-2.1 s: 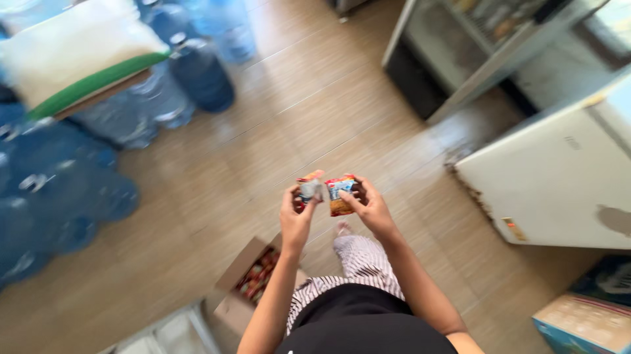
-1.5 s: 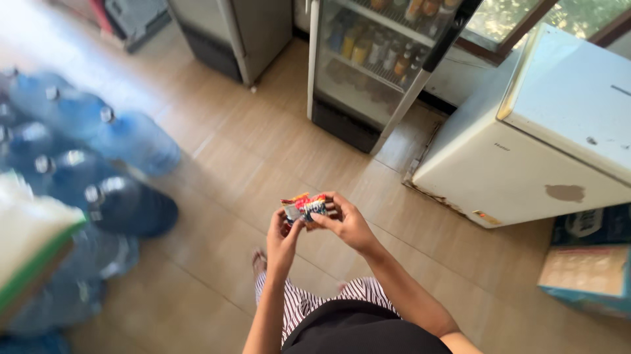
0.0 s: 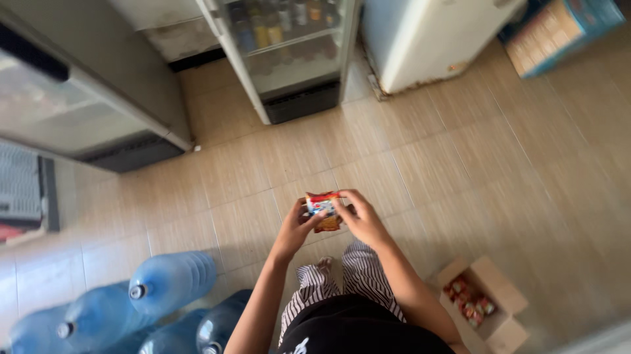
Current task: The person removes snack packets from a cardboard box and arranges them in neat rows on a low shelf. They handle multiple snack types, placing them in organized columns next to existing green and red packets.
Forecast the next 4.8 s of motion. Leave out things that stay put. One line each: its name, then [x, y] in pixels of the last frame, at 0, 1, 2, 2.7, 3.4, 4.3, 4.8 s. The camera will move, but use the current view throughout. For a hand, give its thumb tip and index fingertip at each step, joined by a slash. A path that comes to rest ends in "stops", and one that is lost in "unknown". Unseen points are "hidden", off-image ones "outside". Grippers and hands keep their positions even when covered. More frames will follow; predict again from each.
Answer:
red and blue cookie packet: [321, 206] [495, 237] outside outside outside outside outside
red and blue cookie packet: [323, 222] [480, 231] outside outside outside outside outside
left hand: [321, 213]/[316, 201] [490, 250]/[479, 230] outside outside outside outside outside
right hand: [333, 206]/[334, 197] [507, 241]/[501, 233] outside outside outside outside outside

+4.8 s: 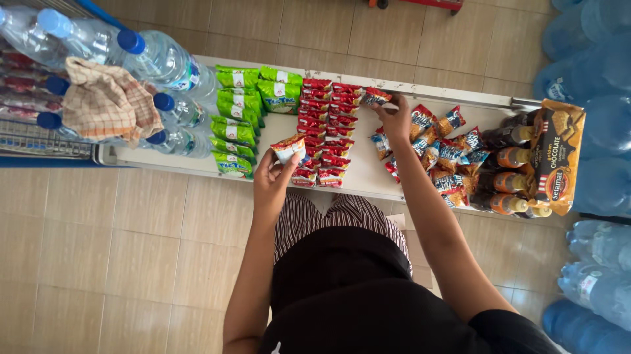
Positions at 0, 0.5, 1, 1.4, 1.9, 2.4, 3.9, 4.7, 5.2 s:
red and blue cookie packet: [289, 149] [284, 151] [291, 155] [315, 153] [358, 169] [364, 176] [375, 111] stops
red and blue cookie packet: [381, 143] [381, 143] [381, 143] [381, 143] [381, 143] [381, 143] [381, 143] [381, 143] [405, 132]
left hand: [295, 157]/[292, 145] [289, 158]/[287, 148] [295, 162]/[292, 152] [317, 161]/[312, 150] [355, 180]/[349, 156] [339, 169]/[345, 155] [337, 168]/[336, 151] [331, 172]/[333, 156] [341, 172]/[344, 158]
right hand: [374, 105]/[387, 96] [375, 104]/[384, 97] [378, 105]/[388, 97] [381, 121]/[382, 113] [364, 177]/[363, 156] [381, 183]/[381, 170] [373, 121]/[387, 106] [385, 127]/[402, 106] [403, 135]/[417, 122]

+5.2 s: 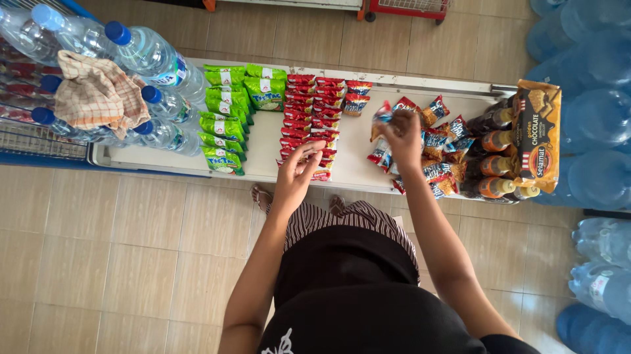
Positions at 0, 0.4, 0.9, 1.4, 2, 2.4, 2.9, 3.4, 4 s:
red and blue cookie packet: [382, 120] [366, 159] [350, 173] [373, 126] [352, 119] stops
red and blue cookie packet: [380, 153] [380, 153] [380, 153] [380, 153] [380, 153] [380, 153] [380, 153] [380, 158] [361, 163]
left hand: [318, 156]/[321, 144] [337, 154]/[335, 134] [347, 156]/[348, 152] [333, 138]/[339, 128] [307, 148]/[311, 138] [305, 153]/[311, 144] [315, 155]/[321, 146] [331, 159]/[337, 152] [354, 167]/[348, 155]
right hand: [380, 124]/[394, 112] [381, 155]/[371, 144] [348, 183]/[355, 162] [372, 131]/[383, 120] [355, 126]/[363, 115] [355, 126]/[363, 115] [385, 128]/[388, 115] [375, 163]/[379, 147] [369, 170]/[369, 152]

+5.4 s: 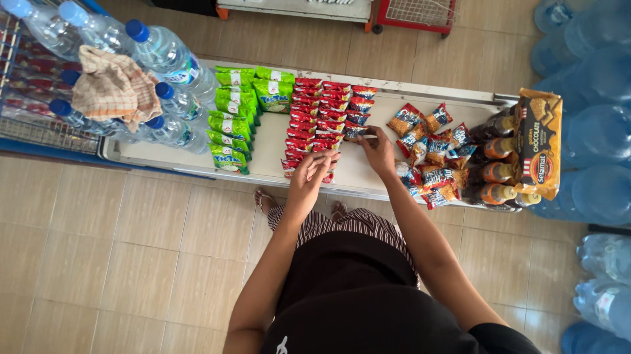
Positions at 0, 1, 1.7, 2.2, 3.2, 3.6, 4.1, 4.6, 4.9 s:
red and blue cookie packet: [403, 171] [405, 171] [368, 169] [360, 158] [357, 145] stops
red and blue cookie packet: hidden hidden hidden hidden [413, 190] [413, 190] [413, 190] [376, 165] [353, 166]
left hand: [328, 161]/[334, 153] [366, 174]/[371, 169] [364, 177]/[358, 157] [356, 166]/[346, 152] [329, 170]/[336, 168] [331, 172]/[337, 167] [352, 173]/[357, 170] [379, 180]/[375, 162] [345, 162]/[341, 153]
right hand: [359, 138]/[366, 129] [399, 188]/[410, 171] [376, 174]/[378, 153] [368, 169]/[370, 155] [359, 150]/[369, 132] [360, 151]/[373, 130] [420, 204]/[421, 178] [380, 184]/[389, 163] [368, 181]/[382, 154]

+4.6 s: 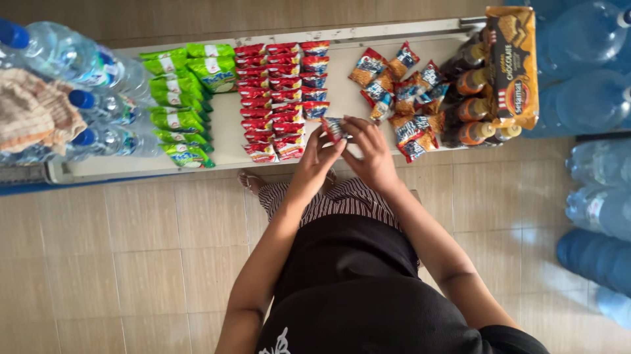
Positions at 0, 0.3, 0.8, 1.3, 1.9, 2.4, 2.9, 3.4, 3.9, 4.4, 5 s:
red and blue cookie packet: [335, 129] [310, 136] [321, 116] [314, 124] stops
red and blue cookie packet: [382, 108] [382, 108] [382, 108] [382, 108] [382, 108] [382, 108] [363, 109] [322, 132] [336, 126] [318, 133] [317, 132]
left hand: [338, 146]/[332, 126] [298, 135]/[293, 125] [296, 121]/[292, 102] [288, 134]/[292, 122] [293, 136]/[299, 127] [298, 138]/[303, 128] [310, 137]/[316, 129] [323, 133]/[312, 114] [311, 143]/[293, 109] [312, 155]/[302, 123] [317, 150]/[304, 117]
right hand: [341, 149]/[344, 125] [325, 152]/[331, 118] [331, 129]/[339, 111] [319, 133]/[325, 120] [319, 132]/[326, 119] [368, 123]/[351, 107] [363, 125]/[363, 108] [353, 125]/[347, 103] [342, 136]/[351, 119] [323, 142]/[331, 128] [326, 141]/[334, 124]

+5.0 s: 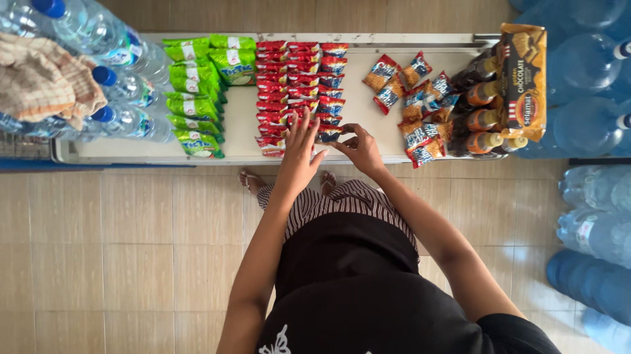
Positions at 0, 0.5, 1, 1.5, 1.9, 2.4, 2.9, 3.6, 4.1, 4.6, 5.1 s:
red and blue cookie packet: [389, 94] [383, 99] [356, 131] [325, 142] [326, 154] [335, 148] [330, 147] stops
left hand: [328, 151]/[318, 118] [334, 147]/[330, 122] [350, 162]/[343, 131] [321, 157]/[318, 141] [322, 169]/[317, 148] [303, 153]/[305, 140] [299, 160]/[301, 148] [306, 164]/[308, 153] [305, 166]/[307, 154] [302, 167]/[304, 156] [305, 163]/[308, 152]
right hand: [335, 144]/[345, 129] [377, 103]/[371, 93] [348, 134]/[361, 125] [328, 154]/[333, 147] [331, 161]/[337, 151] [337, 155]/[346, 145] [333, 156]/[343, 143] [333, 158]/[341, 146] [333, 159]/[342, 148] [331, 160]/[342, 146] [339, 163]/[345, 147]

